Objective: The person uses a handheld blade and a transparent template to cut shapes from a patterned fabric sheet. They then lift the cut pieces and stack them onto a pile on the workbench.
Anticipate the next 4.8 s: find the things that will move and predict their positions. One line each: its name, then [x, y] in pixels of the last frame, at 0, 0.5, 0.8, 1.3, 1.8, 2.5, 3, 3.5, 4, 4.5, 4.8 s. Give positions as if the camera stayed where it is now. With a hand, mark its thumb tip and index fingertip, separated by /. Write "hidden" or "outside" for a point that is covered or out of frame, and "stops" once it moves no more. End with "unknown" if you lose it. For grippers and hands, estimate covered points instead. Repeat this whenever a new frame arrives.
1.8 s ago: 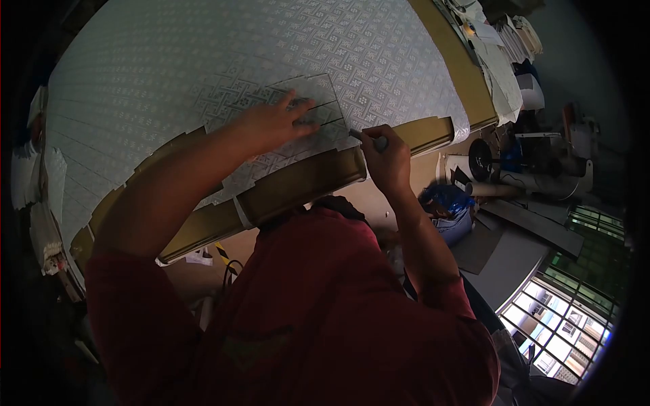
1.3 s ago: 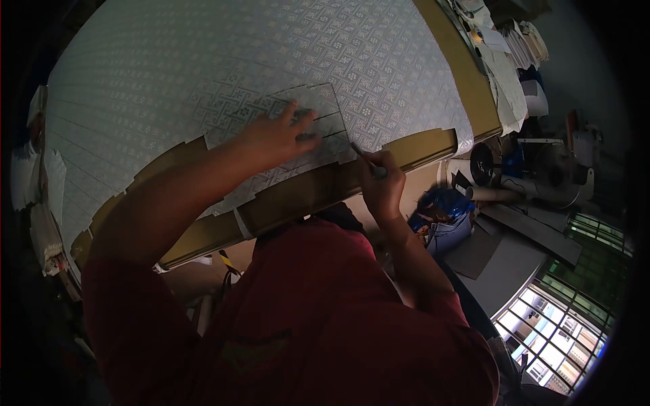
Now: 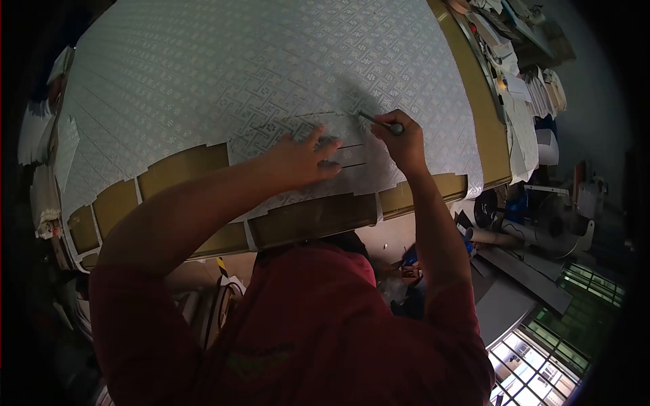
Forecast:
handheld metal cutting blade: [382, 122] [371, 104] [366, 106] [365, 106] [362, 132] [365, 131] [355, 126] [352, 124] [352, 125] [356, 104] [319, 103]
transparent template with black lines: [303, 157] [311, 154] [309, 155] [304, 162] [314, 146] [303, 159] [299, 158] [297, 158] [296, 158] [302, 157] [301, 156]
left hand: [305, 172]/[335, 166] [305, 171]/[333, 168] [305, 173]/[335, 170] [336, 173]/[339, 143] [338, 171]/[345, 147] [308, 168]/[337, 168] [311, 170]/[336, 170] [319, 174]/[338, 165] [317, 176]/[338, 169] stops
right hand: [376, 125]/[379, 120] [372, 111]/[370, 107] [364, 114]/[362, 109] [367, 113]/[367, 108] [361, 133]/[365, 128] [361, 131]/[365, 125] [353, 125]/[357, 122] [346, 123]/[351, 121] [347, 126]/[354, 123] [357, 110]/[355, 104] [321, 110]/[317, 104]

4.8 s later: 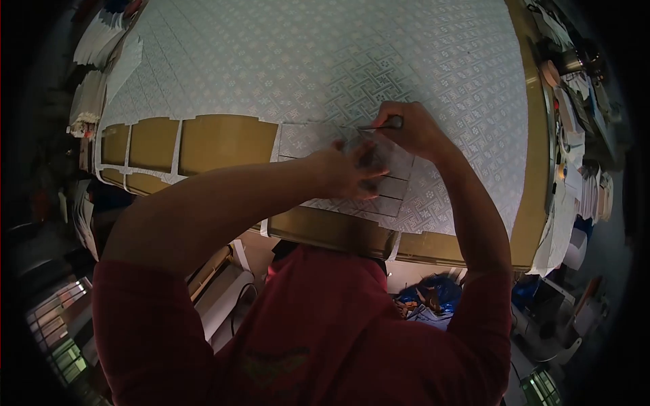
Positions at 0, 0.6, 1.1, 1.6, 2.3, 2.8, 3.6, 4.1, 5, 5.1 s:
handheld metal cutting blade: [382, 125] [326, 116] [310, 99] [302, 97] [311, 110] [296, 115] [274, 104] [257, 180] [431, 149] [436, 187]
left hand: [351, 192]/[370, 195] [370, 201]/[386, 172] [362, 201]/[380, 183] [370, 196]/[387, 172] [370, 198]/[386, 174] [369, 201]/[386, 171] [361, 194]/[385, 181] [368, 203]/[383, 182] [345, 189]/[372, 198] [339, 188]/[370, 198]
right hand: [381, 133]/[380, 125] [327, 127]/[322, 119] [312, 110]/[307, 104] [311, 107]/[303, 104] [309, 117]/[308, 111] [291, 121]/[294, 114] [282, 109]/[275, 106] [268, 185]/[262, 182] [432, 151]/[429, 141] [436, 189]/[434, 177]

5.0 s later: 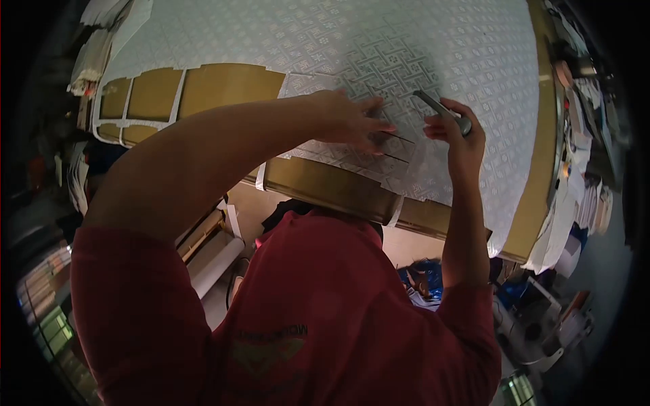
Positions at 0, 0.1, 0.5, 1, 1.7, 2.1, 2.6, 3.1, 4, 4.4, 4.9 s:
handheld metal cutting blade: [443, 111] [445, 150] [423, 208] [425, 195] [417, 192] [301, 158] [362, 211] [352, 221] [382, 204] [404, 172] [455, 114]
transparent template with black lines: [350, 124] [351, 124] [356, 122] [355, 122] [349, 124] [347, 127] [347, 124] [348, 125] [348, 125] [350, 125] [407, 81]
left hand: [350, 142]/[377, 157] [344, 141]/[375, 156] [308, 126]/[376, 151] [321, 125]/[376, 154] [339, 130]/[377, 155] [330, 132]/[375, 153] [312, 134]/[351, 116] [140, 374]/[142, 391] outside [375, 393]/[381, 398] [283, 138]/[273, 117]
right hand: [444, 112]/[441, 103] [445, 151]/[443, 140] [418, 210]/[424, 199] [423, 199]/[422, 191] [408, 195]/[408, 189] [289, 159]/[288, 151] [356, 215]/[356, 209] [345, 223]/[341, 221] [365, 213]/[365, 205] [384, 191]/[388, 175] [424, 126]/[441, 112]

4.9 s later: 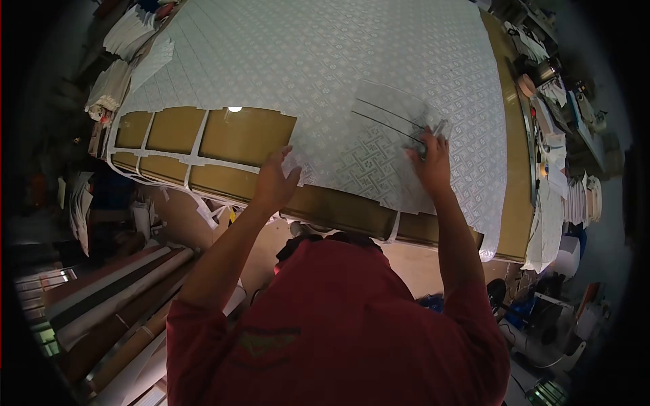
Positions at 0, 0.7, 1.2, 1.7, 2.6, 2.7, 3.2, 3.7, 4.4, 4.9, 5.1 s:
handheld metal cutting blade: [432, 138] [467, 161] [448, 159] [372, 162] [369, 162] [374, 160] [479, 161] [483, 194] [495, 203] [498, 208] [499, 208]
transparent template with black lines: [392, 119] [443, 124] [439, 131] [438, 125] [438, 125] [438, 125] [456, 133] [450, 165] [451, 176] [462, 188] [463, 188]
cut piece of patterned fabric: [350, 160] [343, 154] [270, 132] [182, 60] [168, 58] stops
left hand: [297, 167]/[289, 150] [308, 141]/[306, 132] [229, 147]/[228, 140] [152, 77]/[149, 77] [266, 109]/[265, 89] [310, 151]/[314, 128] [410, 204]/[413, 182] [408, 203]/[411, 179] [419, 197]/[422, 169] [417, 206]/[423, 181] [419, 206]/[425, 179]
right hand: [409, 152]/[421, 138] [445, 162]/[456, 156] [427, 172]/[434, 161] [348, 172]/[357, 160] [348, 171]/[353, 161] [355, 173]/[361, 163] [453, 170]/[470, 160] [460, 209]/[472, 198] [476, 215]/[487, 205] [478, 224]/[490, 211] [478, 225]/[489, 213]

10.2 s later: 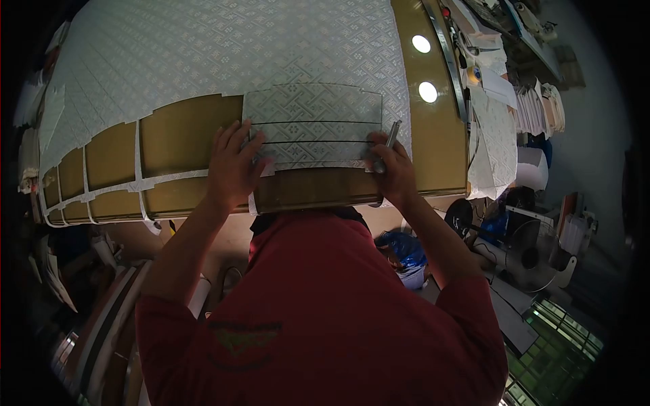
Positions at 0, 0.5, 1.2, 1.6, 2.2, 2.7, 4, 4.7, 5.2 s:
handheld metal cutting blade: [390, 140] [389, 139] [404, 150] [410, 163] [402, 161] [346, 166] [398, 171] [396, 111] [407, 92]
transparent template with black lines: [314, 126] [314, 126] [321, 127] [328, 131] [325, 129] [323, 128] [321, 130] [318, 124] [324, 124]
left hand: [265, 159]/[261, 135] [287, 144]/[331, 134] [344, 153]/[364, 145] [347, 145]/[363, 136] unknown
right hand: [370, 162]/[375, 150] [370, 163]/[375, 150] [391, 175]/[394, 168] [407, 168]/[406, 162] [401, 165]/[398, 161] [336, 170]/[334, 169] [396, 168]/[399, 168] [390, 110]/[396, 109] [404, 100]/[403, 93]

